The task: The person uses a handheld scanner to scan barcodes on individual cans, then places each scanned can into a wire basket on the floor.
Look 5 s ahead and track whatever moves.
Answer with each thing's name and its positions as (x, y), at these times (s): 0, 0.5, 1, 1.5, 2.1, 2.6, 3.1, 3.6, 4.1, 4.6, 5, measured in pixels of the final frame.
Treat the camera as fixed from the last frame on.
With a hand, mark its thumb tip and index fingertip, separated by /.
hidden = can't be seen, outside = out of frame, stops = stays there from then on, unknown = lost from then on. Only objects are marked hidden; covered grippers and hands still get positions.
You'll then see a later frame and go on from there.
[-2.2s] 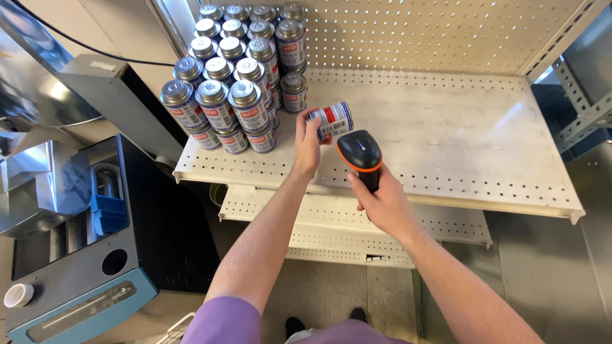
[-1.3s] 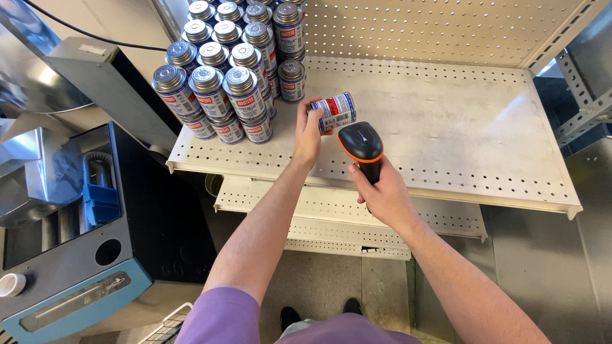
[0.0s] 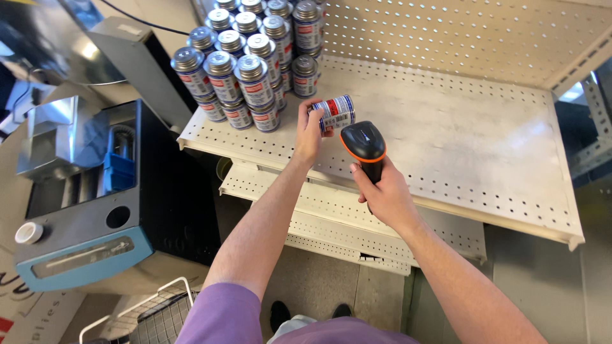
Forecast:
black and orange barcode scanner: (364, 147) (285, 187) (208, 288) (195, 322) (193, 314) (200, 297) (254, 214) (347, 128) (376, 104) (381, 100) (377, 113)
small metal can with red and blue label: (333, 112) (249, 197) outside outside (196, 331) (188, 327) stops
small metal can with red and blue label: (304, 76) (304, 76) (304, 76) (304, 76) (304, 76) (304, 76) (304, 76) (304, 76) (312, 69) (327, 78) (336, 95)
left hand: (320, 107)/(320, 100) (234, 200)/(234, 190) outside outside (209, 331)/(192, 322) (201, 335)/(178, 330) (262, 281)/(256, 261) (314, 100)/(310, 74) (325, 91)/(309, 57) (336, 91)/(317, 60) (331, 85)/(318, 83)
right hand: (353, 167)/(357, 171) (283, 210)/(292, 216) (215, 307)/(223, 302) (200, 336)/(208, 332) (197, 327)/(203, 325) (202, 311)/(209, 306) (248, 232)/(257, 234) (333, 148)/(342, 161) (366, 123)/(371, 133) (370, 120)/(374, 130) (363, 131)/(367, 135)

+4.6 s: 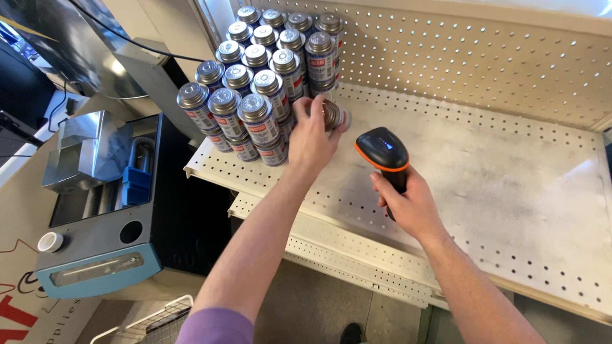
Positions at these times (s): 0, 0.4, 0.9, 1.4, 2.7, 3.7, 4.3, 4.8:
black and orange barcode scanner: (383, 154) (376, 171) (358, 195) (357, 196) (364, 193) (222, 262) (177, 328) (174, 335)
small metal can with red and blue label: (331, 117) (337, 138) (339, 145) (343, 143) (346, 142) (212, 320) outside outside
left hand: (340, 131)/(320, 99) (330, 130)/(319, 123) (328, 134)/(330, 131) (330, 134)/(332, 129) (334, 135)/(334, 131) (202, 322)/(205, 316) outside outside
right hand: (370, 176)/(374, 186) (359, 191)/(365, 193) (341, 212)/(350, 222) (342, 213)/(346, 222) (348, 210)/(354, 221) (224, 281)/(233, 286) (181, 343)/(188, 338) outside

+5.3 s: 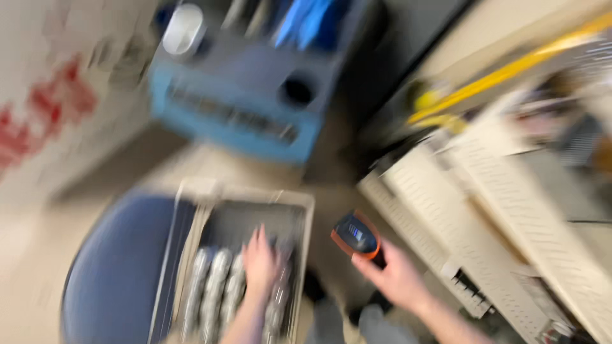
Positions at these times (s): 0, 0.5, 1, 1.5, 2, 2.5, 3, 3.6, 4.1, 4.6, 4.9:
black and orange barcode scanner: (358, 238) outside outside outside outside outside outside outside outside outside (609, 268)
small metal can with red and blue label: outside outside outside outside outside outside outside outside outside outside (564, 241)
left hand: (284, 252)/(267, 225) (531, 223)/(531, 186) outside outside outside outside outside outside outside outside (463, 184)/(446, 160)
right hand: (357, 256)/(359, 238) (592, 321)/(583, 310) outside outside outside outside outside outside outside outside (580, 302)/(582, 304)

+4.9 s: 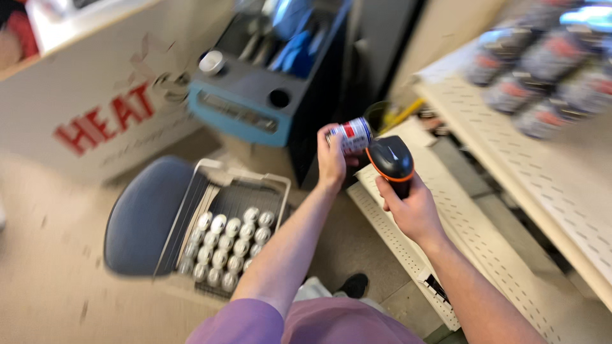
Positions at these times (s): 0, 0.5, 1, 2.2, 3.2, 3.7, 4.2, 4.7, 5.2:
black and orange barcode scanner: (391, 162) (293, 211) (278, 229) (371, 193) (568, 194) (514, 171) (505, 175) (525, 176) (527, 174)
small metal can with red and blue label: (350, 136) (253, 228) (228, 213) (234, 209) stops
small metal can with red and blue label: (570, 46) (570, 46) (570, 46) (570, 46) (546, 32) (478, 81) (494, 95) (515, 93) (507, 96)
left hand: (344, 134)/(341, 125) (249, 225)/(242, 230) (234, 218)/(226, 205) (337, 175)/(344, 160) (562, 71)/outside (485, 78)/(471, 60) (487, 87)/(490, 69) (504, 84)/(509, 64) (496, 88)/(503, 68)
right hand: (376, 180)/(386, 188) (292, 226)/(298, 227) (276, 242)/(280, 240) (356, 205)/(363, 196) (538, 209)/(541, 213) (485, 188)/(484, 199) (475, 192)/(471, 198) (492, 194)/(490, 198) (496, 194)/(493, 199)

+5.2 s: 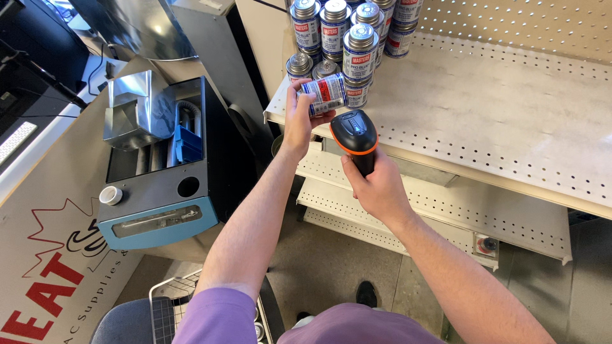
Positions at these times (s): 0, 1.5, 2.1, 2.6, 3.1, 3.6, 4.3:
black and orange barcode scanner: (355, 137) (307, 165) (232, 277) (224, 283) (228, 292) (244, 267) (345, 165)
small metal can with red and blue label: (323, 94) (273, 195) outside (185, 327) (202, 324) (203, 316) hidden
left hand: (311, 94)/(308, 80) (257, 197)/(255, 191) (200, 343)/outside (193, 326)/(176, 326) (209, 325)/(197, 315) (214, 326)/(193, 313) (306, 204)/(299, 194)
right hand: (348, 161)/(351, 165) (307, 187)/(311, 188) (241, 290)/(247, 284) (229, 297)/(234, 292) (231, 305)/(236, 301) (245, 282)/(252, 279) (335, 186)/(340, 190)

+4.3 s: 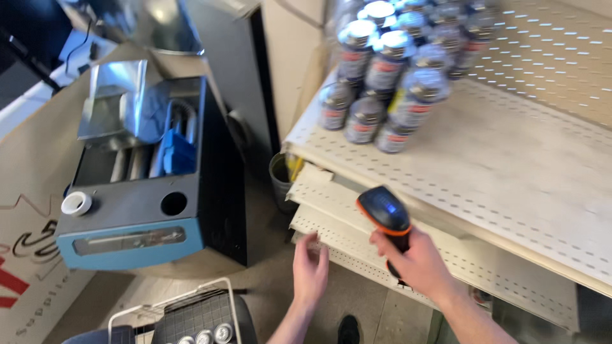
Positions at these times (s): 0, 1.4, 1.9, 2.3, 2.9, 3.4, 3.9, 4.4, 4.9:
black and orange barcode scanner: (385, 215) (458, 185) (441, 198) (437, 198) (435, 199) (438, 198) (430, 197) (315, 238) (232, 308)
small metal can with red and blue label: (418, 99) (384, 116) (377, 128) (377, 130) (379, 133) (381, 134) (371, 140) (271, 258) outside
left hand: (324, 247)/(315, 232) (383, 109)/(371, 96) (365, 123)/(366, 107) (369, 127)/(368, 110) (372, 132)/(370, 112) (374, 136)/(373, 115) (363, 140)/(362, 122) (257, 257)/(256, 253) outside
right hand: (373, 239)/(375, 243) (439, 203)/(440, 206) (421, 222)/(424, 235) (417, 221)/(423, 231) (417, 224)/(420, 229) (420, 221)/(423, 227) (414, 220)/(418, 229) (314, 264)/(324, 263) (240, 328)/(249, 323)

